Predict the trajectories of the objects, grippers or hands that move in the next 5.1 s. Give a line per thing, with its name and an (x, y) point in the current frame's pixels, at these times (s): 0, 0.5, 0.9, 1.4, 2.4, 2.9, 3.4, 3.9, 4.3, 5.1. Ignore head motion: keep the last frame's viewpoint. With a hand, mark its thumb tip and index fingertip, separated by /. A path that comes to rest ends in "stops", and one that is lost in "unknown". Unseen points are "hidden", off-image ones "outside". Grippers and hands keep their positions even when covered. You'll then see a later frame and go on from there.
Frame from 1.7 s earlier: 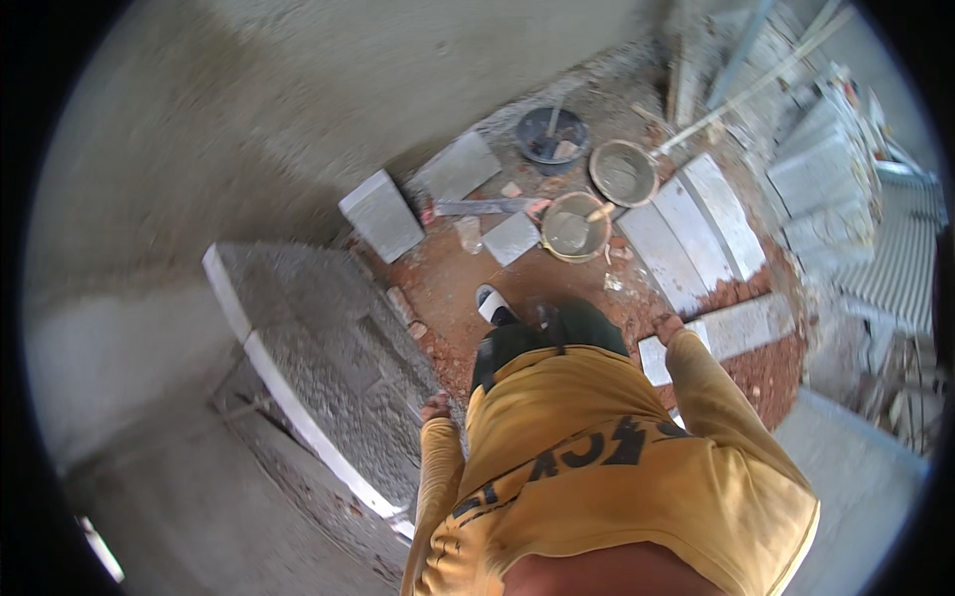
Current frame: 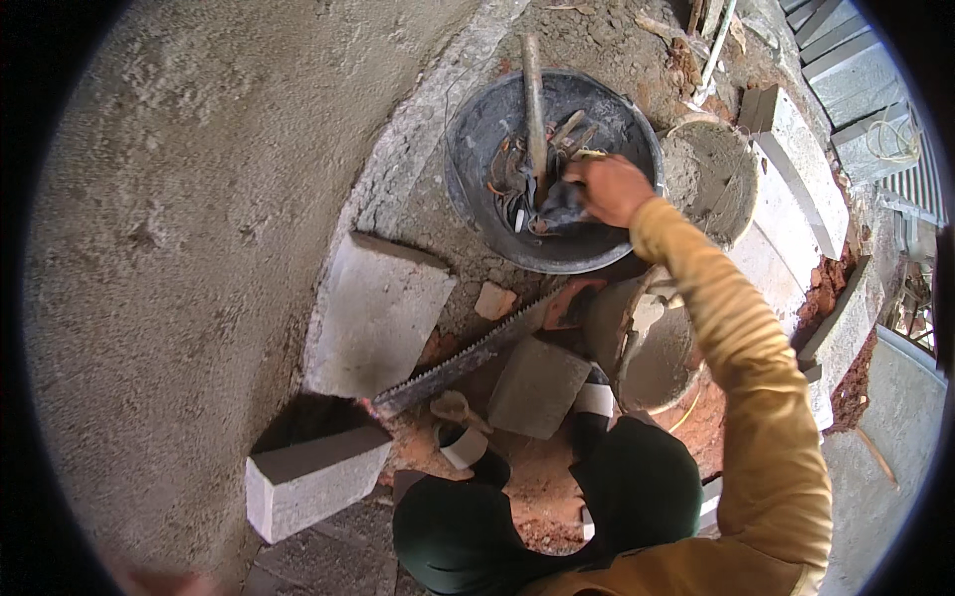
dark plastic tool bucket: (552, 171) (552, 171) (552, 171) (552, 171) (521, 190) (522, 195) stops
dark grey cloth: (561, 206) (585, 212) (566, 213) (573, 203) stops
wooden-handled hammer: (534, 119) (534, 119) (534, 119) (534, 119) (534, 119) (534, 119) (534, 119) (534, 119) (573, 167) (568, 167)
yellow and grey tape measure: (500, 176) (500, 176) (500, 176) (500, 176) (500, 176) (463, 216) (554, 226) (563, 226) stops
left hand: (195, 537)/(114, 523) (535, 360)/(517, 326) (526, 359)/(509, 327) (516, 347)/(500, 316) (493, 278)/(472, 274) (499, 281)/(478, 276) (500, 283)/(477, 274) (506, 289)/(485, 285) (508, 295)/(492, 290) (510, 296)/(493, 291)
right hand: (582, 196)/(572, 181) (666, 198)/(672, 177) (576, 173)/(580, 139) (568, 207)/(593, 158) (556, 150)/(565, 139) (485, 212)/(480, 178) (574, 215)/(572, 187) (480, 200)/(484, 191) (519, 240)/(525, 225) (511, 258)/(514, 224)

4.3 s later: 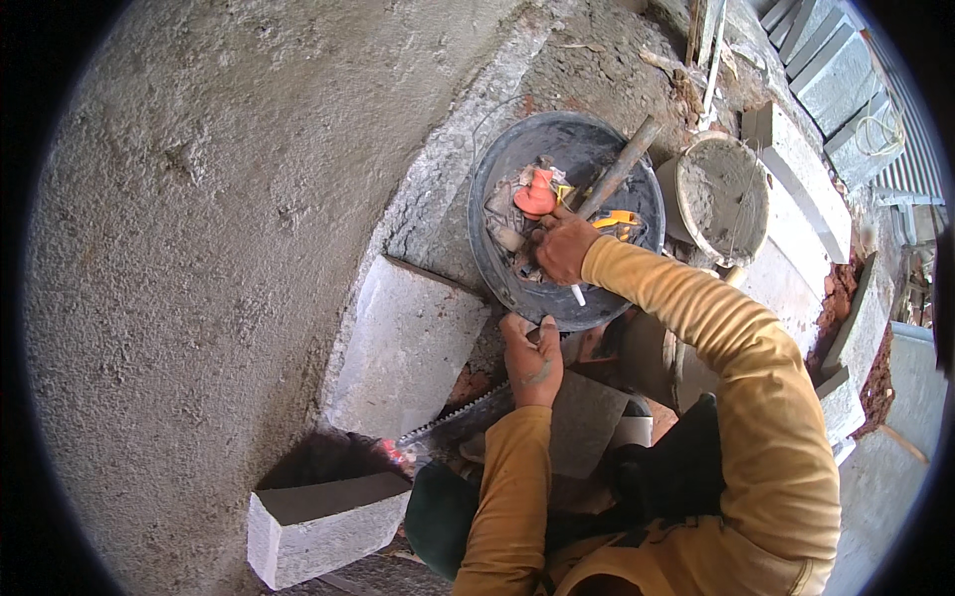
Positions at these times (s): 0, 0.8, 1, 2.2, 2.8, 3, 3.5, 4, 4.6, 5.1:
right hand: (553, 267)/(556, 254) (547, 284)/(548, 251) (540, 261)/(549, 254) (502, 193)/(502, 194) (534, 159)/(532, 172) (534, 164)/(535, 171) (498, 219)/(503, 218) (504, 217)/(505, 214) (518, 191)/(519, 180) (512, 191)/(512, 193)

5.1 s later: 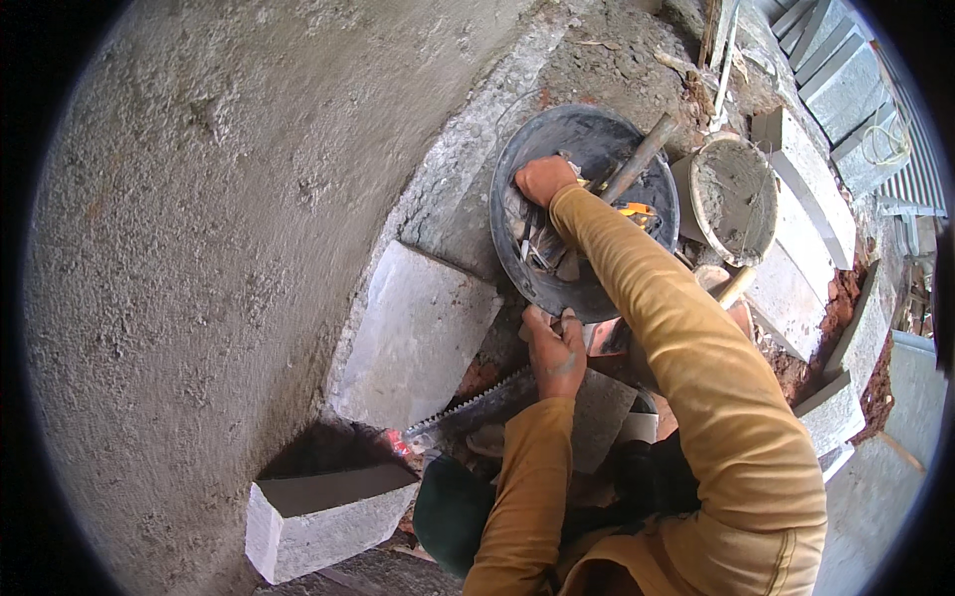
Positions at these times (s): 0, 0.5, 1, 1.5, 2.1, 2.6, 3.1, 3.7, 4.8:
mortar bucket with yellow handle: (721, 308) (721, 308) (721, 308) (721, 308) (721, 308) (721, 308) (699, 359) (765, 389) (821, 328)
wooden-handled trowel: (730, 294) (730, 294) (730, 294) (730, 294) (730, 294) (730, 294) (730, 294) (807, 393) (844, 326)
steel nails: hidden hidden hidden hidden hidden hidden (541, 365) (522, 383) (361, 513)
left hand: (568, 313)/(548, 308) (564, 315)/(541, 307) (561, 317)/(542, 313) (559, 312)/(538, 305) (597, 345)/(586, 327) (582, 369)/(588, 359) (535, 372)/(533, 357) (522, 385)/(513, 364) (379, 524)/(377, 491)
right hand: (526, 183)/(526, 185) (521, 193)/(522, 194) (521, 196)/(519, 195) (518, 184)/(524, 177) (611, 353)/(597, 343) (585, 379)/(572, 343) (684, 459)/(685, 441) (844, 380)/(842, 383) (857, 332)/(861, 321)

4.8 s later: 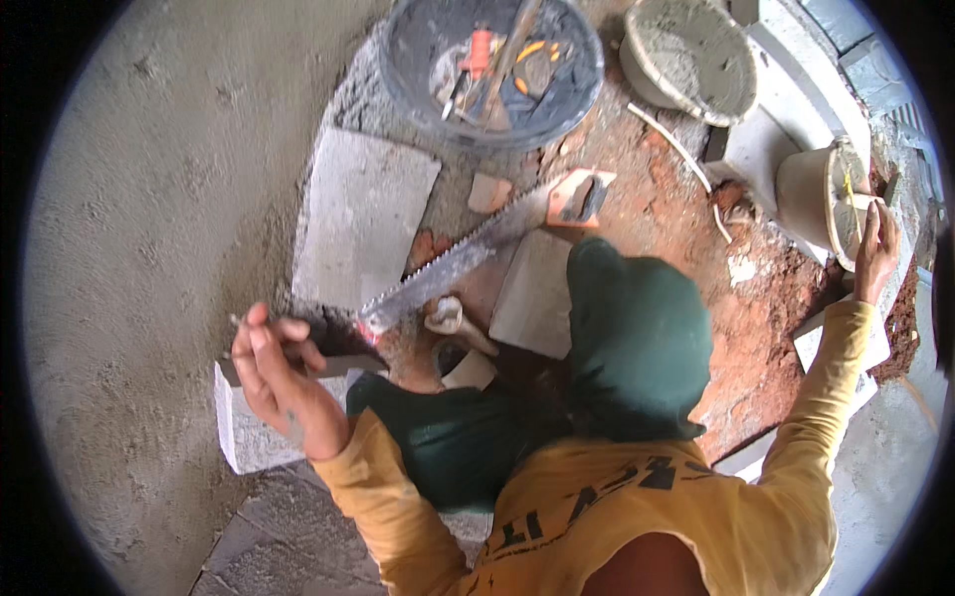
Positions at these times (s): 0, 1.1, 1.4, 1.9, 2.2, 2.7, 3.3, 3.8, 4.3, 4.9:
mortar bucket with yellow handle: (830, 204) (861, 196) (861, 196) (861, 196) hidden hidden hidden hidden hidden hidden
steel nails: (242, 323) hidden hidden hidden hidden outside hidden hidden hidden outside
left hand: (253, 335)/(263, 307) (420, 184)/(420, 179) (478, 276)/(483, 271) unknown
right hand: (873, 210)/(876, 199) (598, 422)/(602, 426) (733, 370)/(728, 369) unknown

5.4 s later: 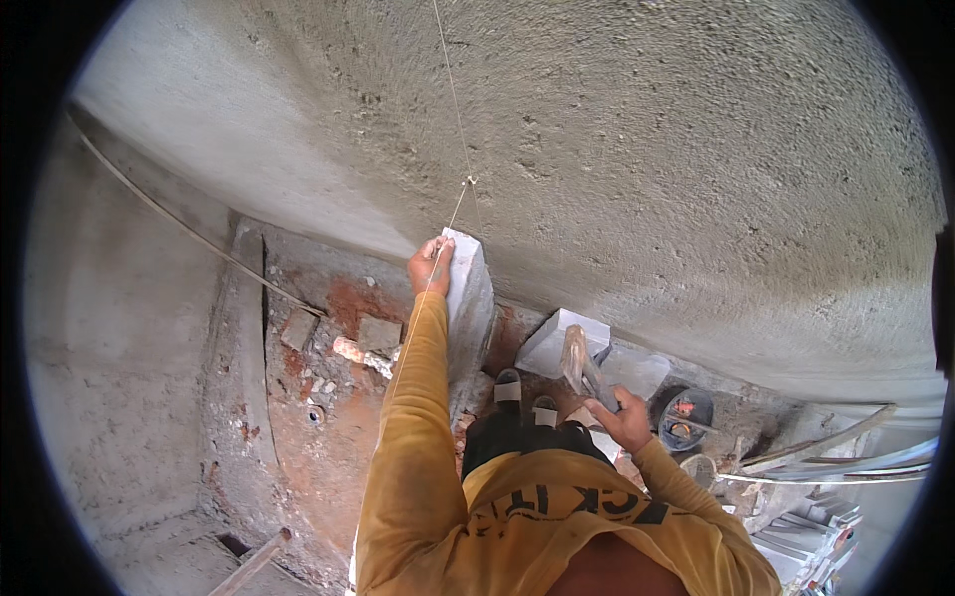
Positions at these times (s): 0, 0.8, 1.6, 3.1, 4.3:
metal hatchet: (586, 374) (540, 344) (460, 274) (459, 282) (468, 268)
left hand: (448, 241)/(444, 239) (446, 248)/(443, 246) (453, 254)/(449, 245) (430, 309)/(420, 300) (430, 308)/(417, 297)
right hand: (590, 407)/(599, 402) (561, 367)/(575, 356) (494, 292)/(512, 281) (492, 298)/(516, 290) (497, 284)/(523, 279)

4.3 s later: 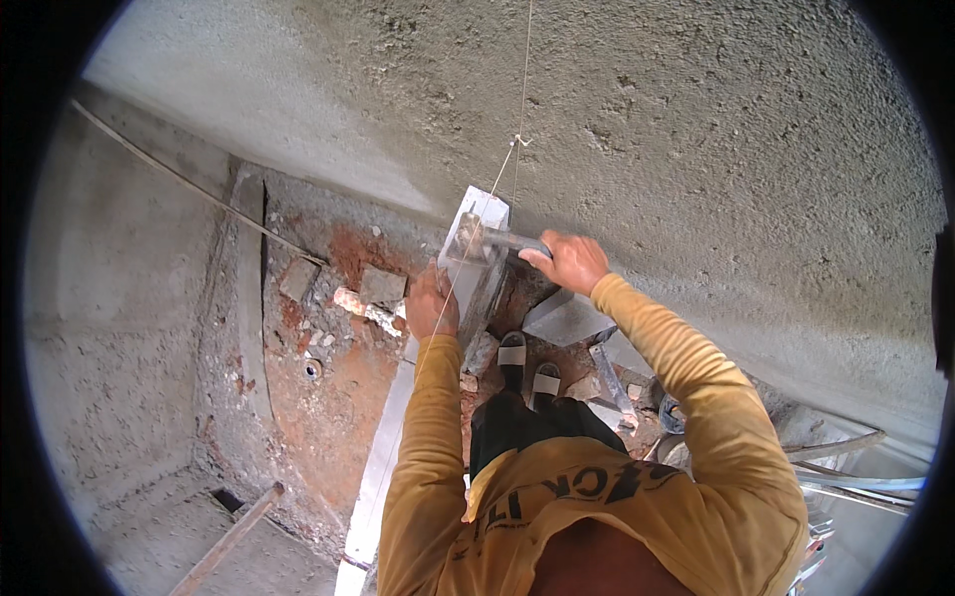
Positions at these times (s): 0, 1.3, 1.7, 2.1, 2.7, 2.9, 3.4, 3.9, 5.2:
metal hatchet: (495, 240) (496, 234) (473, 256) (468, 295) (465, 281) (486, 230) (480, 293) (476, 235) (527, 266)
left hand: (445, 276)/(431, 262) (444, 278)/(431, 265) (443, 275)/(432, 264) (448, 277)/(437, 265) (441, 273)/(428, 259) (445, 276)/(431, 262) (449, 276)/(435, 262) (443, 274)/(432, 263) (472, 270)/(471, 262)
right hand: (526, 259)/(552, 255) (521, 264)/(547, 261) (507, 276)/(532, 267) (510, 286)/(536, 271) (500, 292)/(525, 273) (511, 256)/(537, 252) (502, 290)/(524, 268) (506, 257)/(533, 256) (522, 316)/(522, 307)

